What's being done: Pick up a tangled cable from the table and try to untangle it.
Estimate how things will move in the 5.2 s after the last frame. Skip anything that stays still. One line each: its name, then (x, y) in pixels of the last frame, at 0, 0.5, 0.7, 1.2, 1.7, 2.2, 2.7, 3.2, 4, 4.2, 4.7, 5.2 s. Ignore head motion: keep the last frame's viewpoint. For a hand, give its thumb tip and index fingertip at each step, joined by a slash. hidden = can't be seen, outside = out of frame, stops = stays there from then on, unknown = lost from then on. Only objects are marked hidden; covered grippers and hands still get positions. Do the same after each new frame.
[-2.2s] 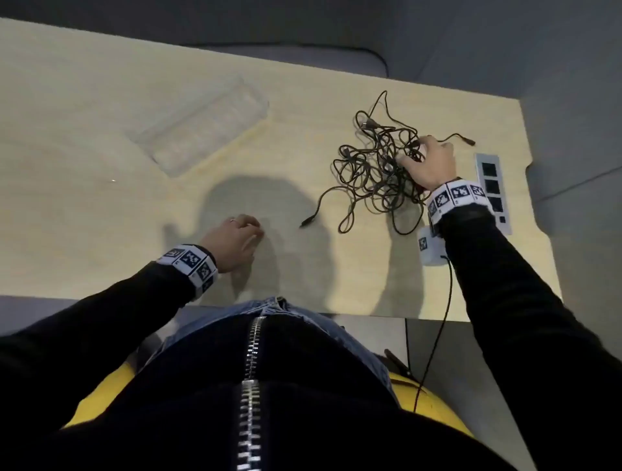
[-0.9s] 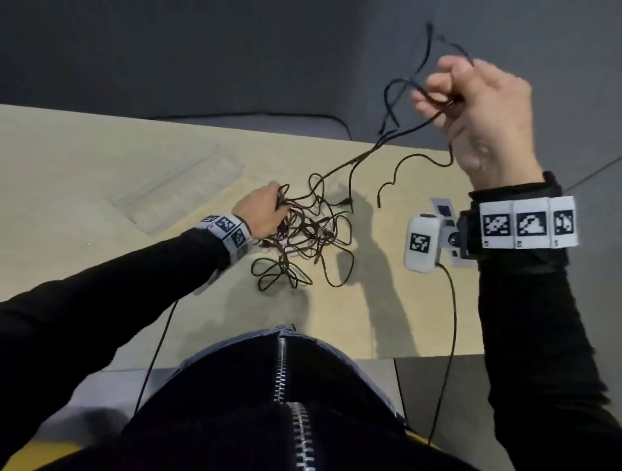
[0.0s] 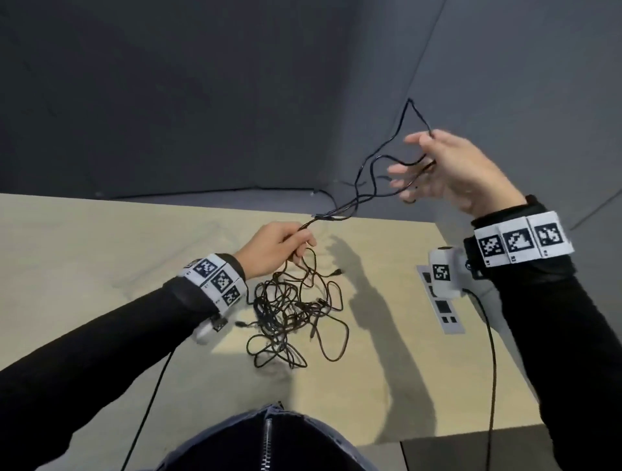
tangle of black cables: (287, 306) (292, 303) (283, 309) (275, 309) (276, 319) (281, 317) (291, 311) (297, 336) (296, 354) (296, 347) (283, 341) (283, 341)
thin black cable: hidden hidden hidden hidden outside (465, 104) (391, 208) (412, 184) (416, 235) stops
thin black cable: hidden hidden hidden hidden hidden hidden hidden (280, 241) (280, 241) (285, 242) (336, 188) (356, 190)
left hand: (308, 233)/(314, 248) (325, 152)/(329, 162) (316, 135)/(321, 139) (306, 133)/(312, 138) (378, 198)/(350, 135) (340, 185)/(345, 205) (334, 231)/(340, 228) (300, 366)/(307, 330) (295, 357)/(302, 351) (293, 340)/(296, 339) (261, 274)/(239, 245) (291, 235)/(295, 244)
right hand: (417, 141)/(403, 145) (377, 197)/(344, 211) (302, 222)/(296, 213) (312, 183)/(306, 193) outside (478, 16)/(467, 35) (372, 206)/(379, 216) (418, 183)/(420, 190) (353, 265)/(356, 254) (316, 283)/(320, 268) (366, 172)/(361, 177) (399, 164)/(393, 163)

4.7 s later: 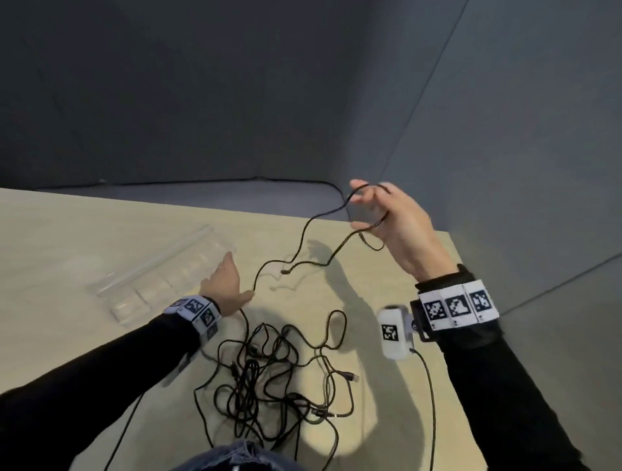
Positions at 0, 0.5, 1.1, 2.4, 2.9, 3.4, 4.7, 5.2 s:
tangle of black cables: (267, 384) (267, 384) (286, 373) (278, 365) (276, 368) (287, 356) (286, 388) (284, 363)
thin black cable: (335, 209) (356, 212) (312, 227) (446, 167) (345, 280) (348, 254) (322, 307) (322, 307)
thick black cable: hidden hidden hidden hidden hidden hidden (325, 318) (382, 270)
left hand: (252, 289)/(230, 255) (281, 258)/(286, 269) (319, 307)/(321, 297) (273, 305)/(280, 321) (293, 267)/(297, 270) (261, 355)/(258, 334) (323, 348)/(320, 306) (304, 318)/(304, 323)
right hand: (371, 191)/(365, 200) (411, 183)/(404, 183) (339, 178)/(341, 202) (473, 54)/(482, 49) (335, 232)/(330, 243) (378, 251)/(371, 253) (331, 296)/(331, 312) (460, 236)/(455, 248)

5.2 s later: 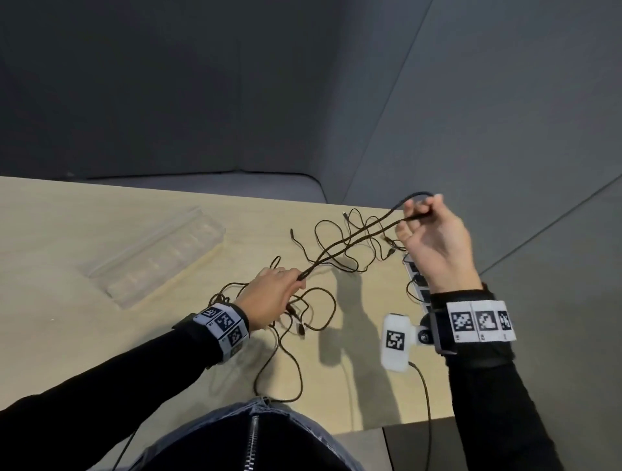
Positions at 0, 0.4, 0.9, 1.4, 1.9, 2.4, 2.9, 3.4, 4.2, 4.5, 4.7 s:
tangle of black cables: (284, 320) (276, 303) (286, 309) (281, 297) (275, 286) (286, 296) (297, 307) (282, 315) (273, 310) stops
thick black cable: (369, 231) (358, 225) (339, 273) (372, 240) (336, 258) (363, 222) (390, 217) (433, 184) (388, 229) (462, 185) (481, 175)
left hand: (300, 281)/(299, 287) (296, 255)/(303, 259) (313, 249)/(310, 255) (291, 247)/(296, 254) (305, 243)/(304, 242) (297, 261)/(293, 259) (291, 287)/(275, 258) (303, 267)/(295, 278) (297, 273)/(288, 257) (282, 278)/(273, 275) (266, 274)/(260, 272)
right hand: (435, 196)/(431, 204) (424, 187)/(445, 174) (336, 222)/(343, 243) (385, 179)/(389, 200) (309, 253)/(314, 249) (367, 189)/(350, 202) (427, 147)/(414, 165) (478, 100)/(470, 133) (380, 191)/(386, 198) (501, 142)/(493, 149) (541, 133)/(526, 135)

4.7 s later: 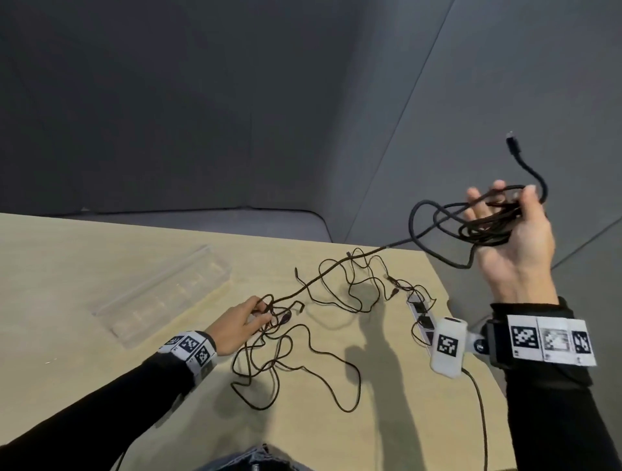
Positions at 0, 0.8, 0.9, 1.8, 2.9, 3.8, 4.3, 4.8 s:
tangle of black cables: (277, 354) (278, 356) (277, 353) (269, 355) (290, 334) hidden hidden hidden
thick black cable: (476, 223) (403, 279) (440, 268) (422, 350) (402, 377) stops
black USB cable: hidden hidden hidden hidden (327, 284) (405, 144) (411, 131) (418, 117)
thin black cable: hidden hidden hidden hidden hidden (258, 379) (264, 388) (248, 368)
left hand: (271, 315)/(265, 312) (274, 300)/(285, 278) (258, 315)/(274, 298) (267, 392)/(255, 377) (281, 326)/(269, 336) (279, 344)/(267, 282) (290, 340)/(293, 334) (333, 441)/(359, 394)
right hand: (528, 189)/(514, 191) (379, 252)/(393, 265) (426, 236)/(439, 251) (416, 326)/(420, 338) (344, 275)/(340, 284) (501, 88)/(484, 97) unknown

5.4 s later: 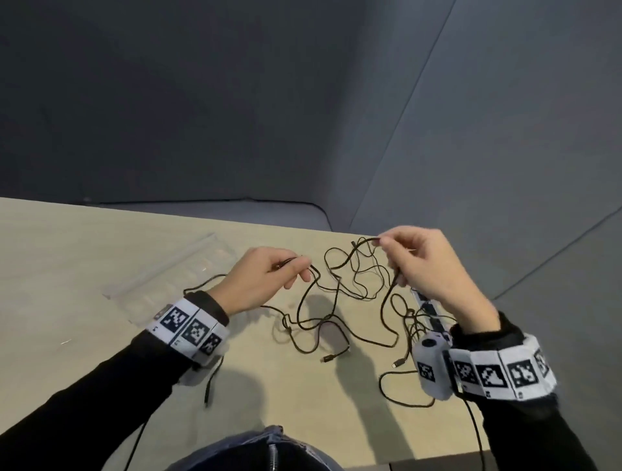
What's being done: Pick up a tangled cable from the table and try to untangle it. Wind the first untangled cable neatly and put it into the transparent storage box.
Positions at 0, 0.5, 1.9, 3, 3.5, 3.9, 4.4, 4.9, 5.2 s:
black USB cable: (360, 282) (321, 287) (332, 273) (283, 272) (329, 262) (295, 234) (292, 287) (310, 258) (290, 243)
left hand: (309, 256)/(310, 279) (311, 233)/(297, 262) (319, 270)/(316, 287) (270, 213)/(283, 235) (333, 262)/(330, 275) (281, 217)/(304, 219) (288, 240)/(296, 244) (311, 252)/(314, 273) (277, 218)/(297, 223)
right hand: (385, 239)/(375, 247) (333, 254)/(328, 270) (351, 258)/(348, 258) (295, 298)/(288, 301) (336, 255)/(331, 267) (338, 260)/(339, 267) (305, 294)/(299, 305) (332, 254)/(338, 258) (316, 276)/(316, 282)

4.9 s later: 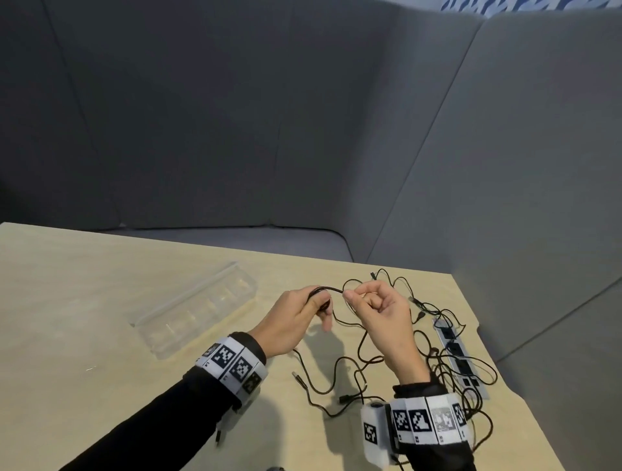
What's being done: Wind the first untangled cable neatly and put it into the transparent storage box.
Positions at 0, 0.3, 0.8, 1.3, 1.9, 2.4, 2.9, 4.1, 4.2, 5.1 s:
black USB cable: (326, 296) (306, 280) (307, 329) (315, 299) (296, 306) (329, 337) (297, 292) (313, 307) (310, 300) (320, 327)
left hand: (327, 290)/(329, 312) (294, 255)/(313, 260) (310, 285)/(319, 294) (325, 292)/(327, 314) (310, 276)/(317, 292) (349, 344)/(333, 350) (288, 258)/(315, 265) (317, 285)/(335, 293) (306, 272)/(330, 281) (320, 298)/(331, 333)
right hand: (348, 292)/(354, 296) (331, 314)/(332, 321) (317, 332)/(314, 345) (344, 299)/(355, 301) (301, 354)/(296, 362) (339, 317)/(346, 329) (347, 315)/(341, 325) (351, 289)/(358, 299) (352, 288)/(358, 298) (325, 311)/(326, 315)

